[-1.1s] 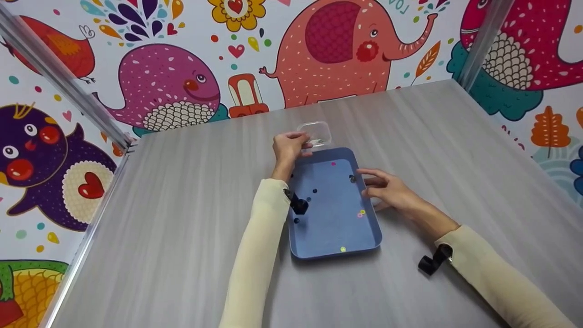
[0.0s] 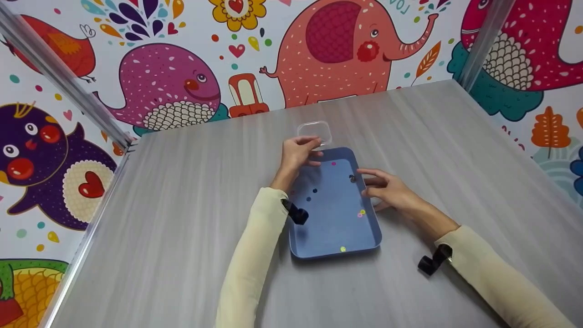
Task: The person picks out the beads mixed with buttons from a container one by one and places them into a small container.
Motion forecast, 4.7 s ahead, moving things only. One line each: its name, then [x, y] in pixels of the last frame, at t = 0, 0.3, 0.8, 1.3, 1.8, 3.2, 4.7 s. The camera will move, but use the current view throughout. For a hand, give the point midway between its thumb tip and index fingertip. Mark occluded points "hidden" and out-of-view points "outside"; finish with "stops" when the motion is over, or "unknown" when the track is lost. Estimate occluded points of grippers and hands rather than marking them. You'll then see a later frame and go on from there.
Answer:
left hand: [320, 144] [325, 149] [333, 159] [340, 166] [347, 175] [356, 183] [348, 174]

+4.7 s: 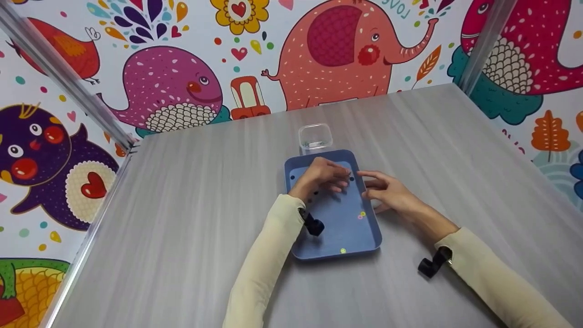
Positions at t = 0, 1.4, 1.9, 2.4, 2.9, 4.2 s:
small dark gray bead: [350, 173] [332, 154] [328, 149] [320, 141] hidden hidden
left hand: [348, 177] [331, 157] [326, 152] [319, 145] [312, 147] [311, 146]

